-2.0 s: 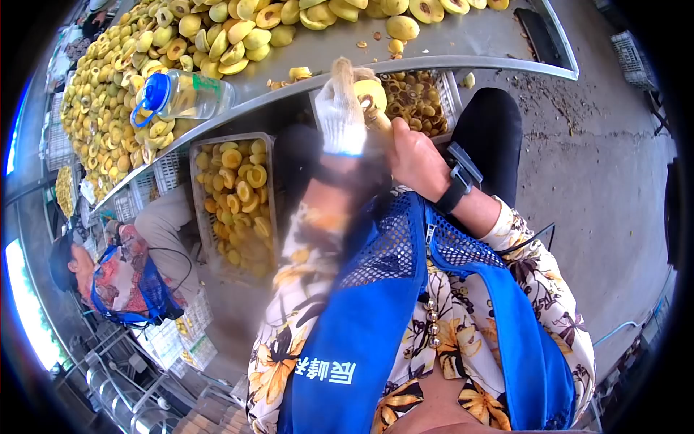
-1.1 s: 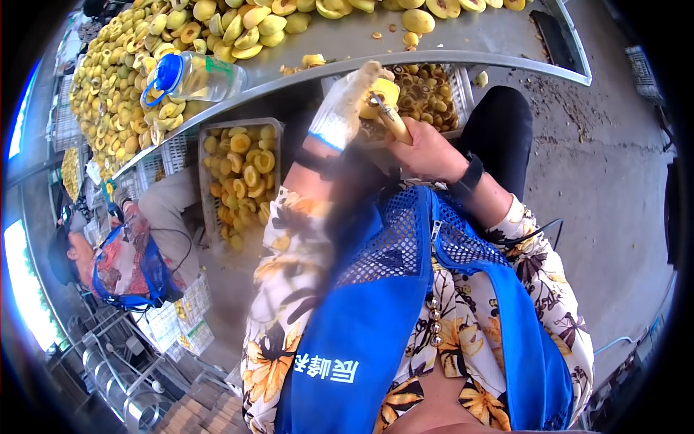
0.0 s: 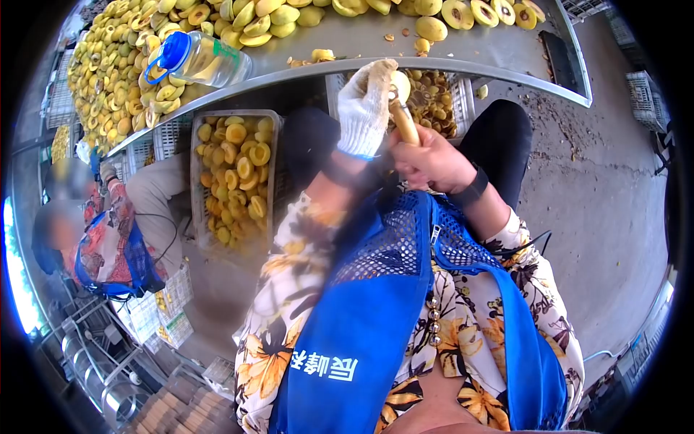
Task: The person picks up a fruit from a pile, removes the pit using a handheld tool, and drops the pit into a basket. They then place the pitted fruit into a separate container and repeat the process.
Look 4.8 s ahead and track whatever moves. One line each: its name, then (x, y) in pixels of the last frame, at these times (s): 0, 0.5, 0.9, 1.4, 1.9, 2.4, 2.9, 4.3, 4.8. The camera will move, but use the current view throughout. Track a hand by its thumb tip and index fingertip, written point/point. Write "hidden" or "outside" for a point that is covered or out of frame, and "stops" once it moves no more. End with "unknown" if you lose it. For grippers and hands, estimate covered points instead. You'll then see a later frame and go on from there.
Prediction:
wooden-handled pitting tool: (403, 120) (394, 130) (395, 126) (415, 113) (466, 109) (411, 98) (402, 109) (439, 72) (393, 87)
yellow peach half: (398, 87) (397, 102) (358, 107) hidden hidden hidden hidden hidden hidden
yellow peach half: (430, 28) (430, 28) (430, 28) (430, 28) (434, 25) (383, 80) (388, 84) hidden hidden
yellow peach half: hidden hidden hidden hidden hidden hidden hidden (389, 49) (360, 76)
left hand: (385, 71)/(394, 67) (379, 69)/(391, 78) (336, 90)/(352, 94) (373, 37)/(362, 24) (448, 26)/(440, 24) (352, 43)/(388, 59) (375, 54)/(388, 65) (390, 23)/(389, 37) (330, 59)/(353, 55)
right hand: (394, 153)/(390, 146) (388, 159)/(386, 155) (389, 156)/(381, 150) (409, 130)/(410, 127) (455, 120)/(454, 115) (412, 117)/(420, 109) (403, 134)/(404, 131) (423, 82)/(430, 65) (385, 104)/(398, 98)

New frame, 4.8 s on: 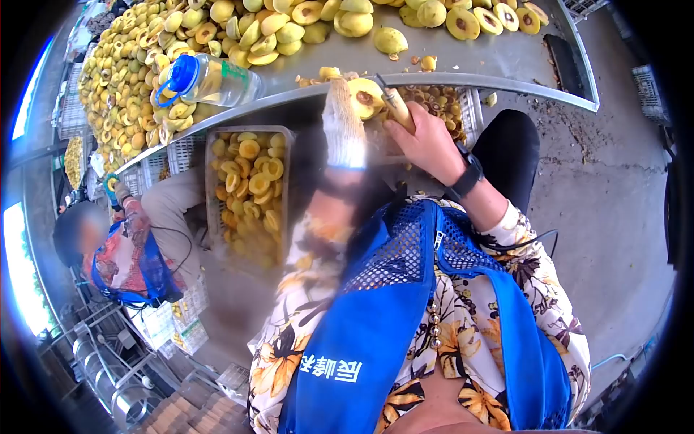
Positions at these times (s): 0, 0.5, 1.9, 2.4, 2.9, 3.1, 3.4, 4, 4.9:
wooden-handled pitting tool: (397, 106) (398, 137) (418, 130) (412, 111) (425, 114) (419, 113) (424, 102) (409, 127) (404, 143)
yellow peach half: (364, 98) (377, 113) hidden hidden hidden hidden hidden hidden hidden
yellow peach half: (390, 41) (390, 41) hidden (363, 86) (395, 105) (405, 133) (402, 106) (392, 112) (403, 117)
left hand: (335, 82)/(357, 76) (361, 75)/(391, 96) (402, 45)/(402, 35) (330, 55)/(372, 73) (369, 73)/(401, 86) (396, 84)/(412, 101) (381, 84)/(392, 76) (360, 86)/(390, 88) (396, 89)/(402, 96)
right hand: (389, 124)/(402, 117) (398, 157)/(408, 148) (418, 148)/(428, 141) (409, 131)/(420, 121) (415, 134)/(428, 121) (411, 129)/(419, 105) (407, 108)/(403, 121) (410, 150)/(421, 143) (398, 170)/(396, 163)

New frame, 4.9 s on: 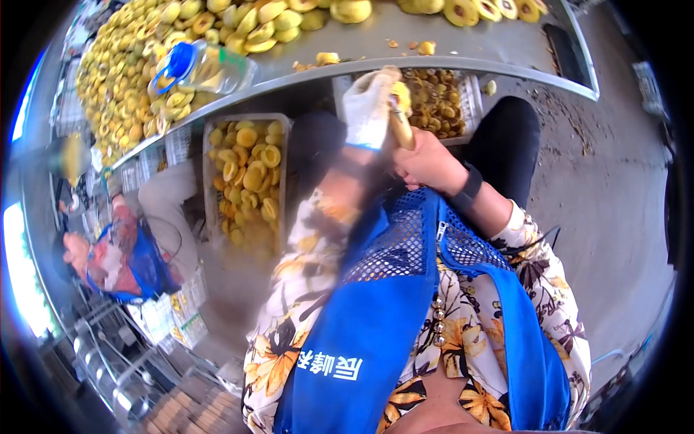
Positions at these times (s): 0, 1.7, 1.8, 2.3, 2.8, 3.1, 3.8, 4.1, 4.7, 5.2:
wooden-handled pitting tool: (401, 127) (411, 131) (406, 128) (394, 76) (376, 107) (379, 124) (386, 106) (413, 118) (384, 146) (378, 134)
yellow peach half: hidden (330, 8) (323, 25) (366, 90) (359, 91) (364, 99) (324, 102) hidden hidden hidden
left hand: (393, 71)/(399, 78) outside (310, 15)/(315, 14) (329, 71)/(356, 66) (331, 73)/(348, 70) (341, 68)/(361, 75) (298, 88)/(321, 88) (209, 176)/(206, 178) (256, 171)/(249, 163) (214, 220)/(204, 223)
right hand: (395, 155)/(393, 148) (413, 144)/(418, 138) (409, 146)/(415, 141) (371, 95)/(378, 84) (381, 133)/(393, 120) (376, 143)/(385, 134) (383, 130)/(373, 127) (406, 134)/(411, 136) (379, 160)/(386, 161) (376, 150)/(381, 149)

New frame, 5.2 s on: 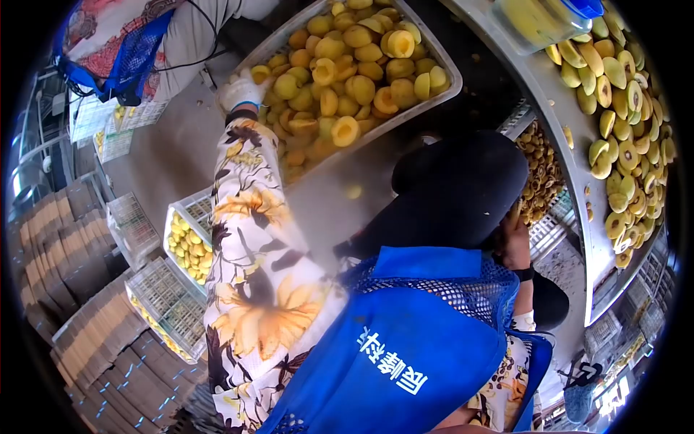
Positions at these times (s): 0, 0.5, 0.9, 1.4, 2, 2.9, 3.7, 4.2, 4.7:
left hand: (274, 74)/(255, 64) (324, 55)/(313, 46) (404, 77)/(399, 72) (429, 93)/(420, 89) (423, 49)/(425, 41) (411, 95)/(416, 83) (414, 98)/(412, 91) (411, 21)/(406, 18) (412, 34)/(399, 29)
right hand: (504, 215)/(503, 215) (509, 210)/(510, 207) (507, 208)/(505, 210) (506, 197)/(508, 195) (511, 213)/(507, 214) (513, 207)/(510, 210) (512, 208)/(510, 209) (507, 208)/(507, 204) (502, 201)/(503, 194)

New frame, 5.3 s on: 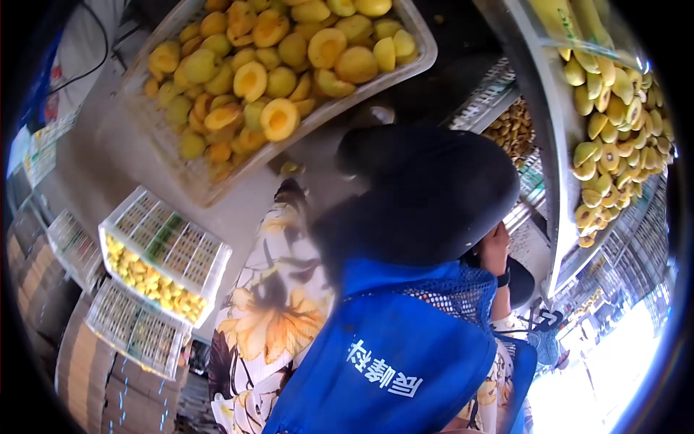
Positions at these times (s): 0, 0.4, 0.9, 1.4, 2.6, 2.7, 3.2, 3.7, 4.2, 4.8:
wooden-handled pitting tool: hidden hidden (486, 201) (487, 197) (553, 265) (556, 272) (553, 269) (536, 267) stops
greenish-yellow peach half: (291, 168) (298, 108) outside hidden hidden hidden hidden hidden hidden hidden
yellow peach half: hidden hidden hidden hidden (588, 243) (571, 262) (553, 268) (552, 267) (552, 264) (547, 256)
left hand: (301, 168)/(298, 176) (318, 174)/(315, 173) outside outside (610, 232)/(589, 238) (601, 250)/(578, 254) (569, 268)/(568, 253) (566, 262)/(565, 250) (572, 256)/(563, 251) (569, 248)/(559, 243)
right hand: (484, 221)/(484, 223) (481, 217)/(480, 215) (476, 203)/(481, 194) (473, 207)/(483, 195) (542, 275)/(552, 262) (547, 280)/(557, 265) (550, 272)/(545, 262) (521, 280)/(525, 276) (518, 274)/(521, 270) (521, 274)/(537, 258)

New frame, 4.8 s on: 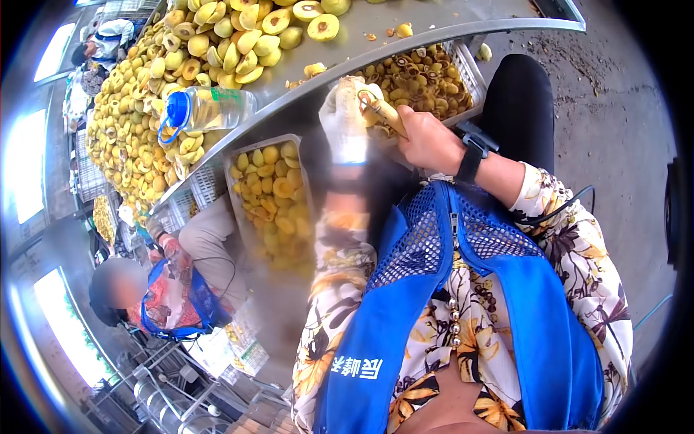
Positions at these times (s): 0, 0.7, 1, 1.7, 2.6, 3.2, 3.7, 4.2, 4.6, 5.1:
wooden-handled pitting tool: (387, 114) (383, 123) (385, 121) (382, 113) (392, 127) (412, 123) (386, 41) (390, 101) (395, 115) (400, 113)
yellow peach half: (371, 101) (371, 104) (366, 101) (348, 106) hidden hidden hidden hidden hidden hidden
yellow peach half: (323, 28) (323, 28) (323, 28) (323, 28) (323, 28) (347, 49) (371, 73) (367, 94) (381, 96) (393, 91)
left hand: (345, 83)/(361, 83) (339, 82)/(359, 88) (337, 78)/(361, 81) (317, 99)/(341, 96) (283, 147)/(274, 147) (342, 23)/(335, 18) (362, 81)/(341, 49) (331, 84)/(346, 75) (352, 76)/(369, 74) (353, 89)/(379, 84)
right hand: (395, 132)/(381, 110) (389, 143)/(390, 137) (392, 141)/(390, 137) (384, 138)/(377, 135) (390, 150)/(394, 146) (411, 143)/(410, 132) (374, 58)/(372, 56) (394, 118)/(404, 104) (404, 134)/(410, 122) (403, 131)/(395, 129)

